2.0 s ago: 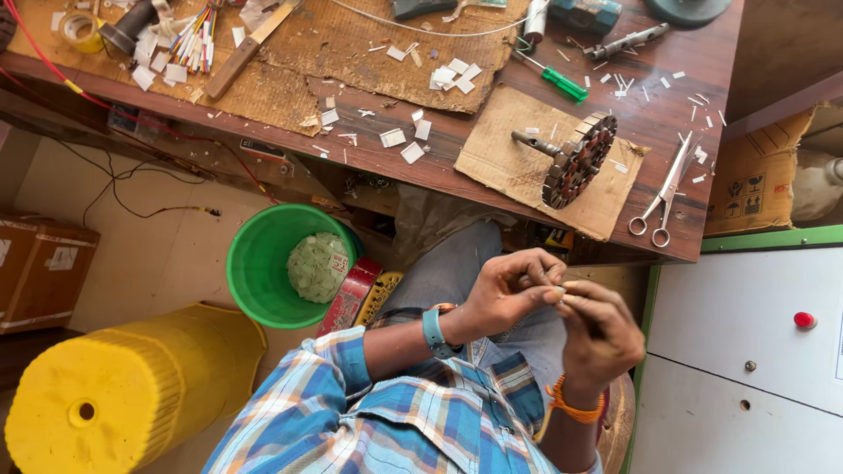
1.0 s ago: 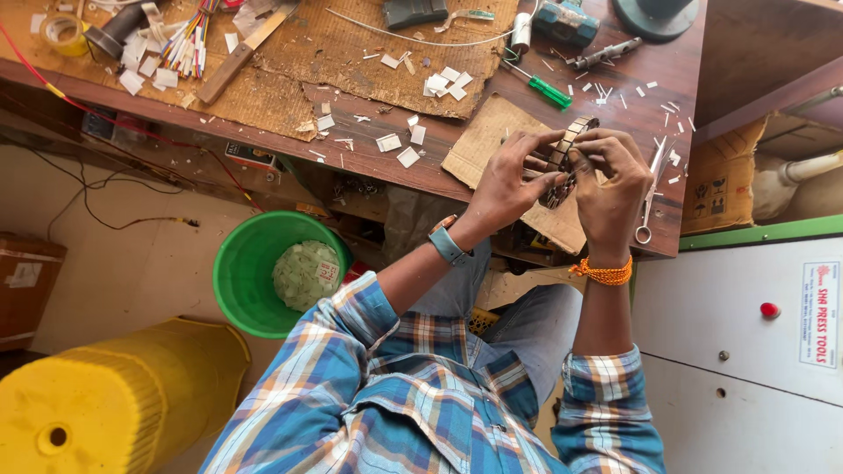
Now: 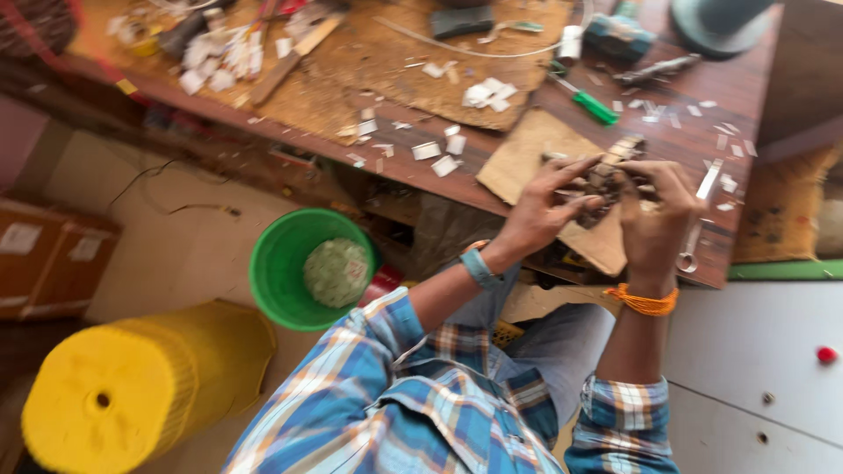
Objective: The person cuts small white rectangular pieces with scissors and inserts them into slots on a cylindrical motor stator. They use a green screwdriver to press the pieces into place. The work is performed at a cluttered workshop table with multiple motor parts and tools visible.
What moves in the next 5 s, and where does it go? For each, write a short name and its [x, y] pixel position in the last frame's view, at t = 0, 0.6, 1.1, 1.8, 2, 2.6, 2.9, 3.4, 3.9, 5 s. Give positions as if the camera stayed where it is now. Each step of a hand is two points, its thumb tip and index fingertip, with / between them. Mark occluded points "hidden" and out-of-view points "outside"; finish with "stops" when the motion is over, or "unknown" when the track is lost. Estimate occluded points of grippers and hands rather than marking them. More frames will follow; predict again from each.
round motor stator with shaft: [609, 179] [656, 220] stops
steel scissors: [699, 211] [699, 211] [699, 211] [699, 211] [699, 211] [699, 211] [706, 232] [650, 302] [532, 364] [515, 367]
small white insulation piece: hidden [533, 97] [548, 166] [543, 318] [542, 307] [525, 347] [549, 331] [559, 329] [564, 337] [527, 336]
left hand: [596, 201]/[594, 153] [525, 112]/[534, 104] [547, 165]/[549, 111] [543, 318]/[550, 304] [537, 313]/[535, 300] [520, 353]/[524, 345] [555, 341]/[558, 332] [556, 326]/[555, 314] [565, 340]/[576, 324] [524, 334]/[532, 331]
right hand: [621, 171]/[625, 168] [692, 235]/[694, 234] [633, 284]/[624, 275] [543, 304]/[540, 308] [552, 316]/[543, 304] [558, 343]/[574, 344] [706, 274]/[747, 278] [622, 345]/[636, 320] [520, 458]/[496, 393] [494, 446]/[485, 413]

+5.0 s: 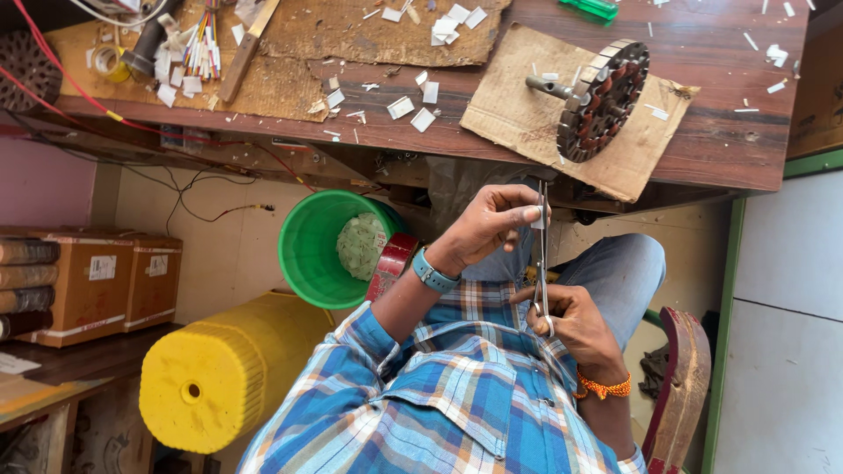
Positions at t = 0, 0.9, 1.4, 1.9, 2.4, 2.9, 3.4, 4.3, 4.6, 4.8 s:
round motor stator with shaft: [602, 101] [602, 101] [602, 101] [602, 101] [602, 101] [602, 101] [623, 47] outside outside outside
steel scissors: [543, 261] [783, 116] [774, 48] stops
small white insulation piece: [539, 216] [541, 221] [583, 193] [604, 204] [609, 209] [615, 214] [612, 95] [672, 1] outside hidden
left hand: [534, 213]/[544, 211] [534, 225]/[543, 208] [573, 197]/[575, 190] [596, 208]/[597, 199] [602, 240]/[604, 223] [611, 223]/[605, 213] [617, 108]/[594, 57] [664, 44]/outside [670, 29]/outside [675, 15]/outside
right hand: [524, 325]/[515, 303] [761, 170]/[817, 140] [625, 196]/[625, 180] [609, 209]/[615, 200] [606, 227]/[612, 220] [614, 220]/[620, 220] [619, 94]/[622, 88] [675, 6]/outside outside outside

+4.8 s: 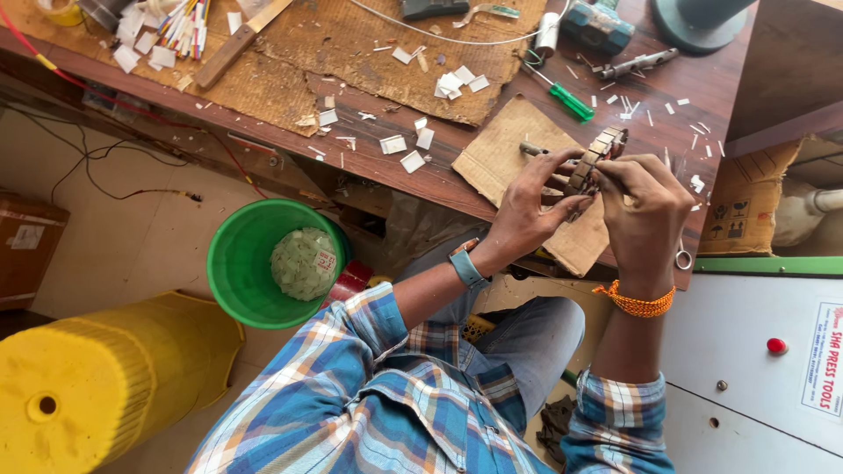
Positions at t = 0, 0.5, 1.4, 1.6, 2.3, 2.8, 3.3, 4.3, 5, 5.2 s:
round motor stator with shaft: [595, 166] [582, 175] [542, 218] stops
steel scissors: [674, 211] [674, 211] [674, 211] [674, 211] [674, 211] [674, 211] [614, 278] [432, 369] [428, 372] [425, 376]
small white insulation piece: hidden hidden [437, 172] [430, 201] [442, 311] [454, 336] [432, 325] [444, 314] [435, 327] [428, 336]
left hand: [584, 201]/[581, 150] [553, 180]/[546, 131] [449, 206]/[433, 167] [433, 233]/[428, 193] [433, 308]/[467, 292] [448, 334]/[449, 330] [432, 326]/[441, 313] [437, 318]/[452, 305] [430, 330]/[442, 320] [423, 329]/[436, 323]
right hand: [598, 172]/[604, 162] [586, 178]/[593, 168] [532, 274]/[559, 247] [550, 272]/[569, 250] [446, 313]/[446, 302] [469, 354]/[471, 349] [605, 332]/[628, 317] [397, 438]/[393, 390] [396, 439]/[395, 411] [397, 444]/[396, 416]

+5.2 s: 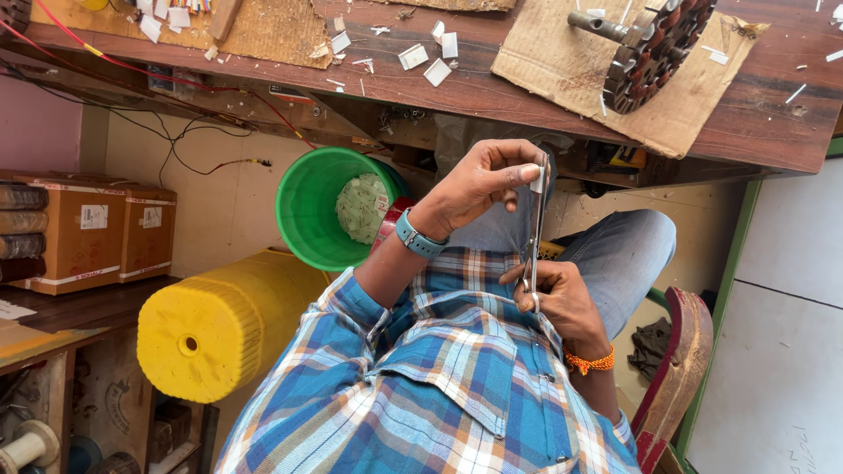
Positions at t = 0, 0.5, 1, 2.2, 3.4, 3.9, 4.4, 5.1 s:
round motor stator with shaft: [657, 47] [657, 47] [657, 47] [657, 47] [657, 47] [683, 14] [693, 11] outside
steel scissors: [536, 233] [540, 244] [825, 100] [809, 47] stops
small white insulation piece: [537, 180] [542, 191] [521, 199] [616, 192] [648, 173] outside outside outside
left hand: [532, 170]/[545, 168] [536, 181]/[545, 177] [517, 196]/[525, 186] [607, 203]/[633, 174] [641, 165]/[636, 168] [656, 75]/[624, 28] [664, 67]/[648, 26] [682, 37]/outside
right hand: [513, 303]/[507, 284] [517, 302]/[515, 290] [788, 151]/[830, 134] [618, 194]/[622, 189] [646, 175]/[651, 172] outside outside [745, 5]/[749, 6]

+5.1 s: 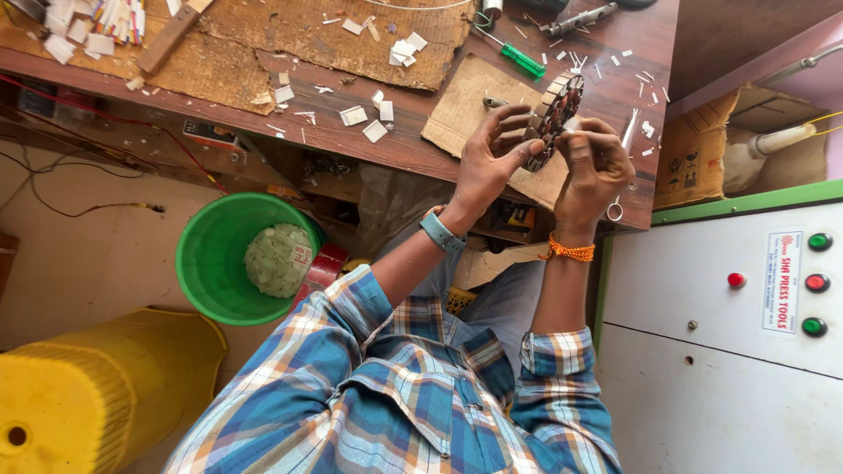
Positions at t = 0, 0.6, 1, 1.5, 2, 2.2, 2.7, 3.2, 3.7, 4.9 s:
round motor stator with shaft: [552, 120] [554, 110] [550, 111] [549, 114] [547, 114] [545, 115] [578, 118] [580, 119] [581, 108] [577, 118]
left hand: [541, 145]/[529, 104] [544, 140]/[539, 85] [540, 145]/[536, 89] [537, 150]/[533, 93] [534, 154]/[529, 94] [536, 154]/[531, 91] [582, 160]/[582, 89] [577, 162]/[583, 92] [574, 146]/[576, 73] [561, 153]/[558, 100]
right hand: [577, 131]/[579, 132] [563, 96]/[566, 91] [553, 111]/[566, 97] [553, 105]/[565, 101] [544, 105]/[553, 99] [544, 107]/[553, 101] [602, 113]/[604, 118] [597, 116]/[604, 118] [589, 97]/[600, 96] [567, 150]/[583, 105]

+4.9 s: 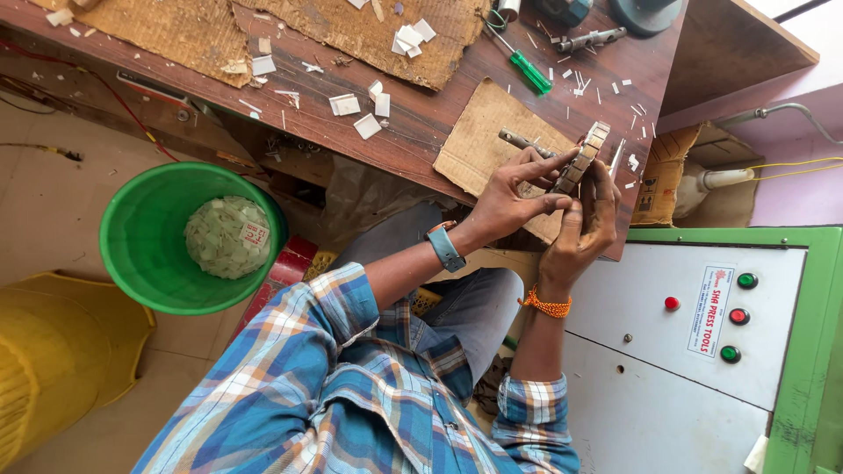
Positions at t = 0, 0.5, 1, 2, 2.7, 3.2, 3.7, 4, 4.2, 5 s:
round motor stator with shaft: [581, 161] [581, 148] [577, 159] [531, 209] stops
steel scissors: [613, 171] [613, 171] [613, 171] [613, 171] [584, 216] [565, 291] [448, 363] [442, 360] [438, 357] [425, 355]
small white insulation piece: hidden hidden hidden [472, 194] [436, 259] [467, 309] [455, 309] [445, 303] [438, 300] [427, 312]
left hand: [568, 204]/[574, 149] [580, 190]/[573, 140] [533, 157]/[534, 111] [481, 204]/[490, 185] [451, 261]/[451, 260] [462, 304]/[467, 300] [456, 313]/[469, 293] [441, 304]/[450, 295] [436, 300]/[442, 293] [426, 307]/[430, 303]
right hand: [575, 203]/[601, 161] [584, 185]/[603, 154] [573, 191]/[591, 162] [558, 244]/[554, 240] [561, 252]/[577, 251] [522, 310]/[538, 279] [429, 422]/[392, 363] [423, 418]/[396, 367] [425, 416]/[396, 367] [408, 401]/[400, 377]

